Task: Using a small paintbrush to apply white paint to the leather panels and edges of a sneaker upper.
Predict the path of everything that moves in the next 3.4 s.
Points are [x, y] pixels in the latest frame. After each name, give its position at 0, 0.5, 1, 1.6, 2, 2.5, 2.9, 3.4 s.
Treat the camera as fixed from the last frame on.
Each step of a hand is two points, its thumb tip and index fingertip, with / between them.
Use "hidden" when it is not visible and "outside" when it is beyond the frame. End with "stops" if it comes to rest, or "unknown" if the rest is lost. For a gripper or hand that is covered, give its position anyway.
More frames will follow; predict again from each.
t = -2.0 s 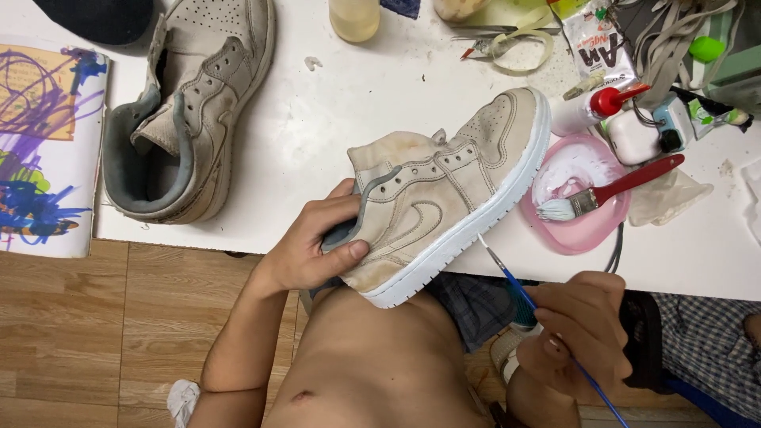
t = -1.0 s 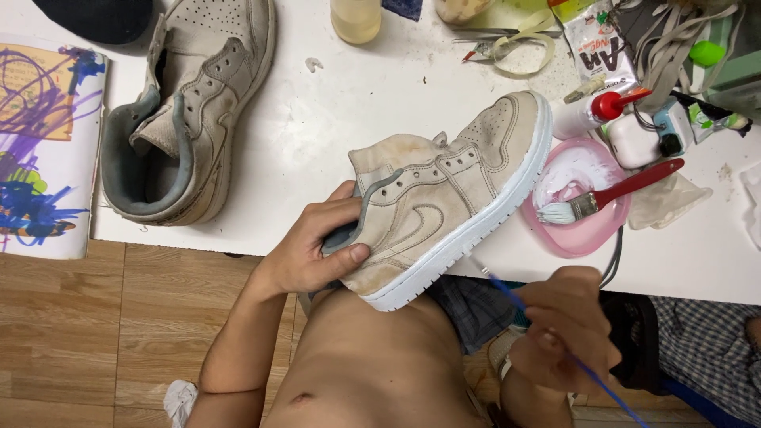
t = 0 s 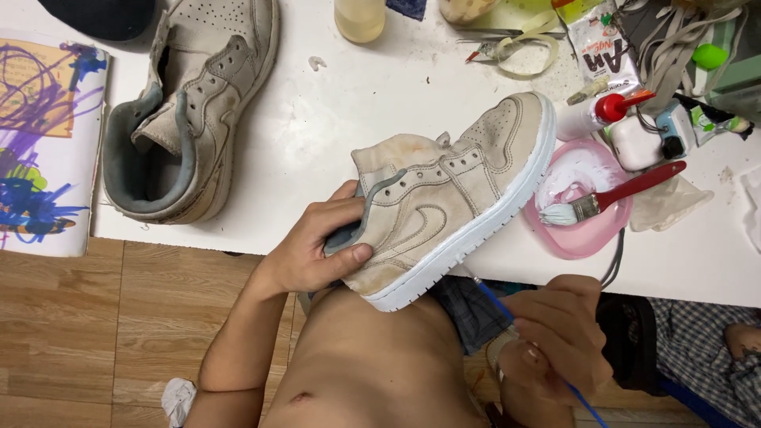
thin blue paintbrush: [535, 344] [539, 344] [539, 342] [564, 335] [538, 342] [535, 345] [553, 342] [551, 339]
right hand: [538, 334]/[523, 328] [549, 336]/[533, 335] [542, 331]/[529, 328] [569, 337]/[538, 325] [550, 332]/[529, 328] [539, 330]/[524, 332] [551, 330]/[536, 329] [561, 336]/[533, 334]

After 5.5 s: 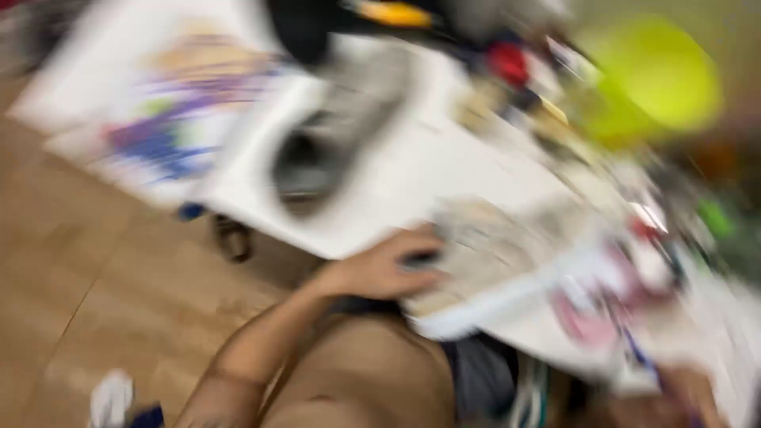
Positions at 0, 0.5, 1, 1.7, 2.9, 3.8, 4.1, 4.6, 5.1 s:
beige sneaker with white sole: [499, 259] [503, 256] [510, 254] [514, 252] stops
thin blue paintbrush: [648, 366] [688, 335] [656, 310] [712, 370] [608, 388] [586, 393] [588, 391] [591, 391] [604, 381]
left hand: [437, 276]/[445, 252] [446, 266]/[445, 261] [452, 264]/[460, 256] [454, 263]/[453, 261] [458, 264]/[447, 263] [458, 263]/[445, 263] [458, 264]/[449, 263] [459, 263]/[445, 263] [457, 264]/[437, 262]
right hand: [703, 411]/[673, 395] [684, 315]/[665, 317] [655, 292]/[641, 293] [713, 351]/[687, 354] [612, 371]/[591, 368] [587, 373]/[570, 381] [598, 376]/[570, 377] [598, 379]/[574, 372] [609, 371]/[591, 363]

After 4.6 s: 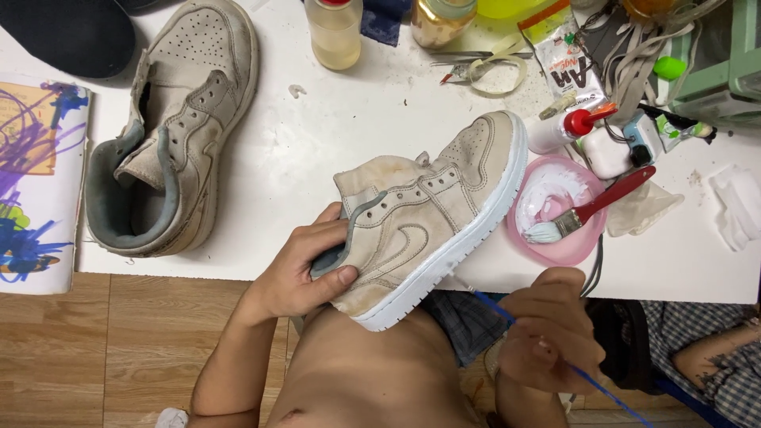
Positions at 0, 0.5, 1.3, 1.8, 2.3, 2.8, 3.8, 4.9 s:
beige sneaker with white sole: [428, 221] [428, 220] [429, 220] [428, 220] [428, 221] [419, 234] stops
thin blue paintbrush: [547, 346] [554, 335] [534, 349] [533, 350] [542, 368] [522, 373] [494, 405] [497, 397]
right hand: [549, 332]/[529, 326] [554, 325]/[540, 315] [540, 339]/[518, 342] [539, 337]/[514, 342] [559, 379]/[500, 333] [519, 369]/[497, 343] [487, 401]/[466, 377] [483, 390]/[462, 371]

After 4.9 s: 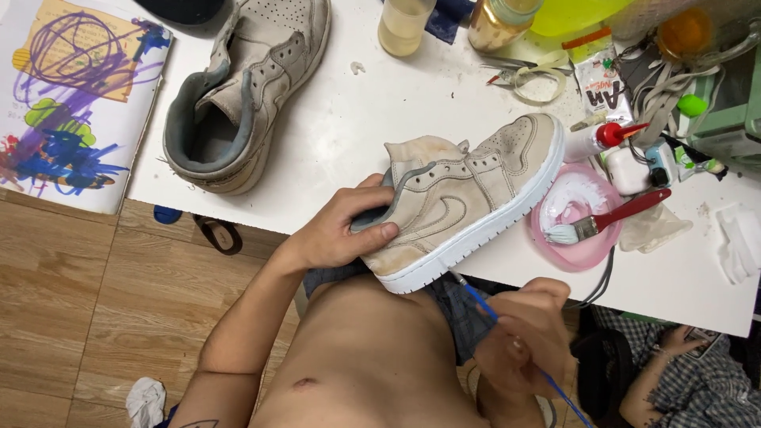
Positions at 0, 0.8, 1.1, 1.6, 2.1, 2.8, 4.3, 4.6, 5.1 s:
thin blue paintbrush: [521, 350] [521, 343] [500, 348] [504, 342] [518, 341] [514, 335] [511, 341] [529, 329] [536, 325]
right hand: [510, 340]/[487, 329] [511, 333]/[494, 325] [503, 338]/[482, 328] [505, 331]/[488, 327] [506, 326]/[486, 324] [515, 331]/[502, 328] [541, 338]/[521, 344] [520, 317]/[506, 316] [527, 314]/[513, 307]

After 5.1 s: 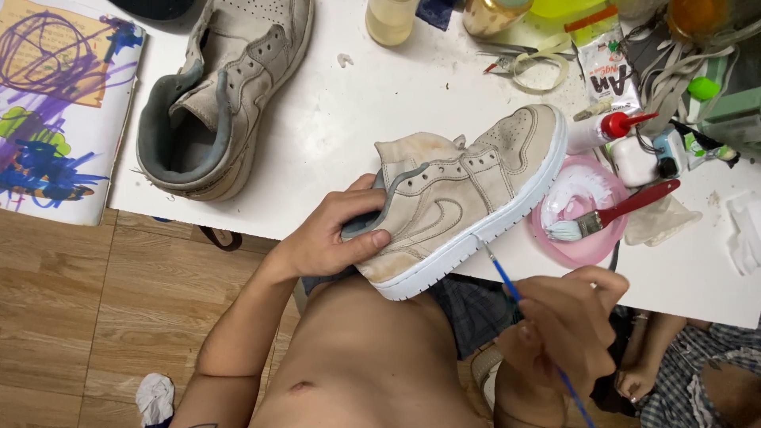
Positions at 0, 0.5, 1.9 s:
thin blue paintbrush: [537, 331] [533, 331] [516, 342]
right hand: [528, 321]/[513, 311] [535, 317]/[514, 309] [508, 329]/[495, 327]

